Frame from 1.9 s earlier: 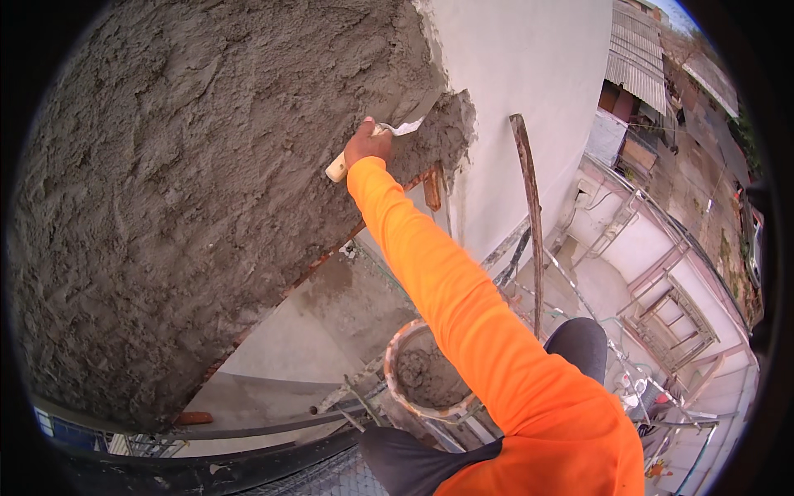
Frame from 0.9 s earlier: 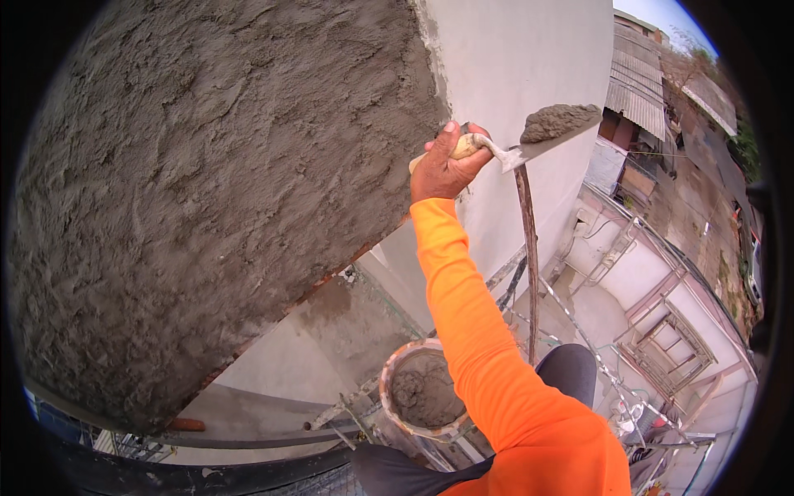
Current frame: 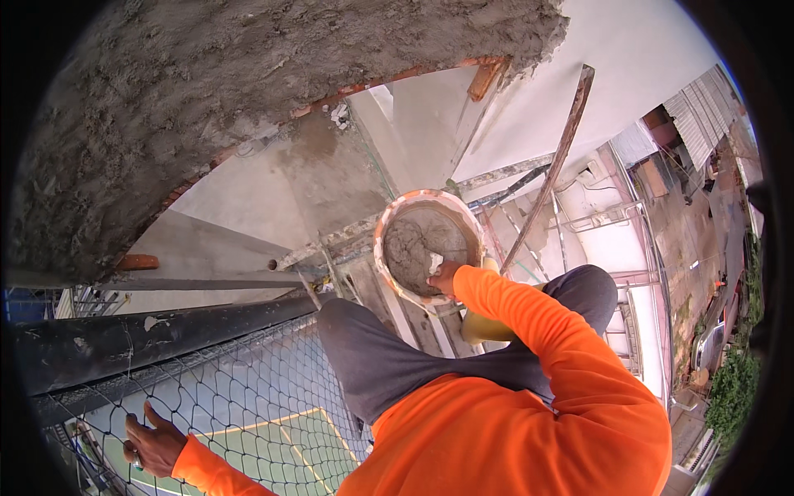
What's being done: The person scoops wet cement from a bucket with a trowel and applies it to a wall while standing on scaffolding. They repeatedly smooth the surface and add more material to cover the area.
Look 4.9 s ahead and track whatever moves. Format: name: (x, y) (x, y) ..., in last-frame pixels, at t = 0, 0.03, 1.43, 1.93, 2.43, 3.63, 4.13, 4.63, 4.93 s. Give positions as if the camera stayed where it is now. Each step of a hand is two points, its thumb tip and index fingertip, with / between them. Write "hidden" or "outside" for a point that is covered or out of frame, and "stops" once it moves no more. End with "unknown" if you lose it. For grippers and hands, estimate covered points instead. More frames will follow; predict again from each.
steel trowel with wooden handle: (432, 258) (432, 259) outside (451, 236) (433, 264) outside (466, 233) (435, 264) (437, 277)
right hand: (435, 278)/(446, 283) (433, 280)/(443, 285) outside (461, 257)/(469, 253) (429, 283)/(433, 289) (355, 15)/outside (474, 258)/(483, 249) (441, 291)/(446, 296) (439, 301)/(441, 309)

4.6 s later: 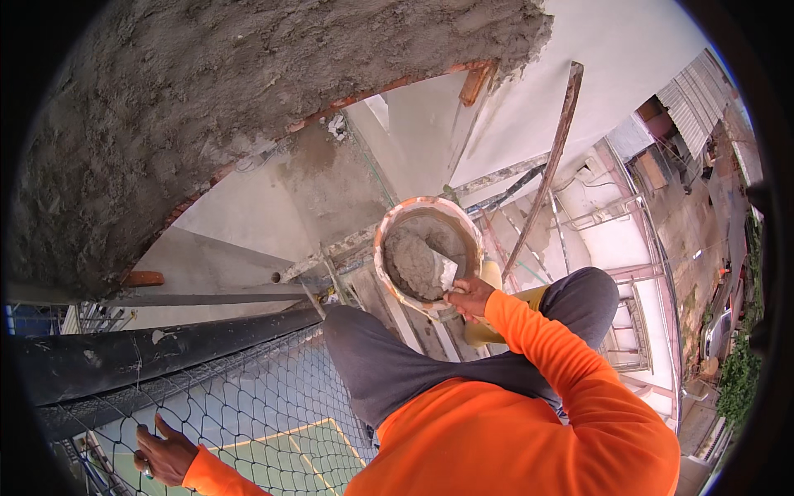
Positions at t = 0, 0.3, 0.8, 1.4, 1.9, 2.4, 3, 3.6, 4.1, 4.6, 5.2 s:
steel trowel with wooden handle: (437, 272) (439, 284) (590, 190) (371, 216) (429, 259) (449, 268) (485, 278) (483, 103) (441, 251) (458, 248) (494, 262)
right hand: (443, 297)/(449, 303) (442, 307)/(445, 315) (530, 163)/(534, 160) (367, 273)/(368, 255) (430, 274)/(438, 273) (465, 293)/(467, 276) (534, 266)/(522, 256) (521, 131)/(523, 129) (458, 267)/(457, 255) (487, 264)/(484, 244) (518, 220)/(502, 213)

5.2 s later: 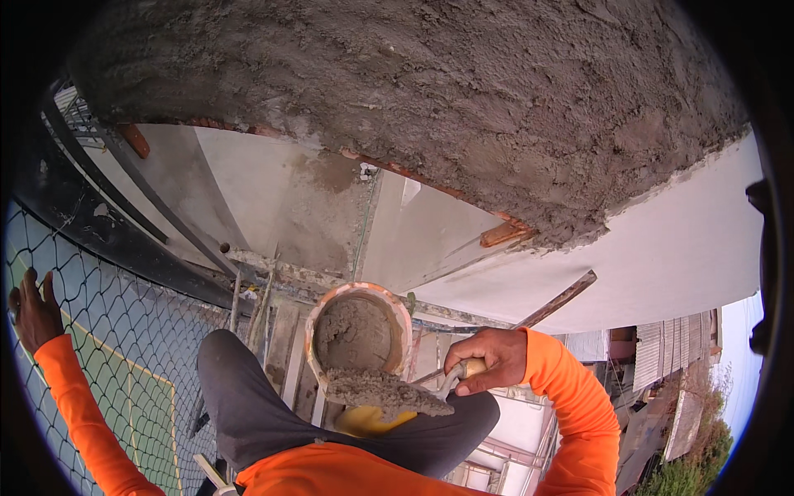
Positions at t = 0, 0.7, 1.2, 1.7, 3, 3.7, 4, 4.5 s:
steel trowel with wooden handle: (414, 396) (392, 345) (373, 343) (392, 387) (360, 356) (406, 363) (420, 372) (434, 364)
left hand: (41, 277)/(31, 274) (43, 265)/(27, 261) (46, 277)/(31, 278) (68, 332)/(44, 284) unknown
right hand: (458, 379)/(449, 363) (419, 361)/(422, 350) (390, 366)/(398, 358) (440, 405)/(442, 385) (367, 381)/(372, 368) (436, 382)/(441, 369) (457, 389)/(462, 374) (474, 380)/(476, 362)

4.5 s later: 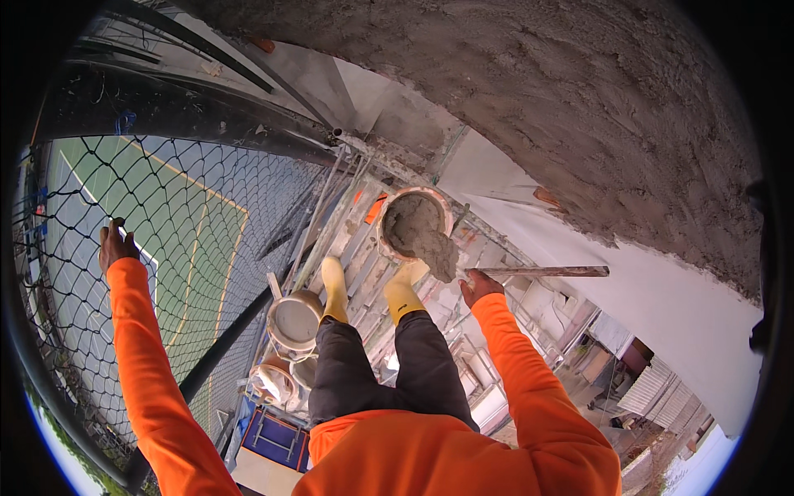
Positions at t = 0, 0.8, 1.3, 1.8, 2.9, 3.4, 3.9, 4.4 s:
steel trowel with wooden handle: (445, 260) (455, 254) (441, 268) (438, 258) (505, 209) (435, 219) (418, 237) (397, 280)
right hand: (462, 282)/(470, 272) (467, 282)/(480, 274) (453, 294)/(467, 285) (453, 285)/(466, 275) (512, 246)/(512, 248) (438, 235)/(441, 231) (418, 258)/(429, 256) (425, 300)/(432, 289)

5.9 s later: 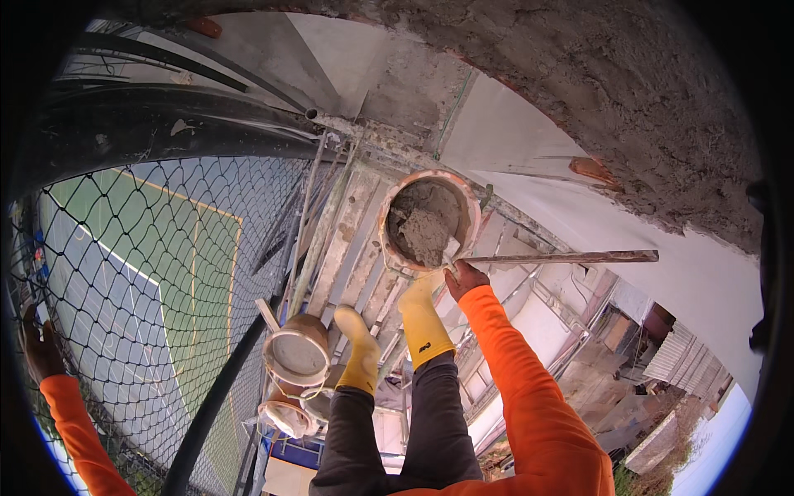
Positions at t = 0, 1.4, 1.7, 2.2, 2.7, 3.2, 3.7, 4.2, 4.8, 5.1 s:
steel trowel with wooden handle: (437, 244) (456, 237) (424, 220) (463, 240) (440, 256) (453, 355) (598, 151) (462, 57) (580, 38) (672, 192)
right hand: (445, 271)/(457, 263) (472, 264)/(477, 254) (428, 239)/(436, 235) (475, 267)/(486, 263) (443, 285)/(456, 281) (495, 393)/(502, 369) (629, 200)/(627, 198) (483, 76)/(498, 73) (620, 87)/(633, 89) (702, 270)/(707, 254)

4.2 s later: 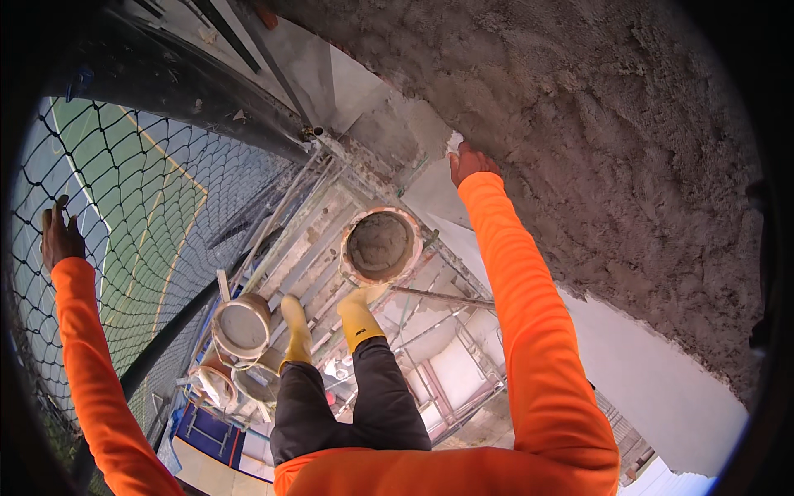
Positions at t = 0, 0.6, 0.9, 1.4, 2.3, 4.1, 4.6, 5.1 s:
steel trowel with wooden handle: (444, 139) (517, 156) (536, 256) (512, 260) (542, 219) (382, 264) (403, 300) (604, 254)
left hand: (67, 217)/(63, 198) (73, 211)/(70, 191) (75, 209)/(71, 189) (68, 210)/(65, 190) (70, 209)/(66, 190) (46, 210)/(39, 191) (69, 203)/(63, 179) (75, 213)/(67, 188)
right hand: (452, 157)/(465, 156) (530, 191)/(544, 192) (552, 304)/(563, 297) (528, 286)/(531, 288) (548, 254)/(559, 255) (388, 288)/(397, 283) (414, 331)/(424, 322) (595, 290)/(592, 293)

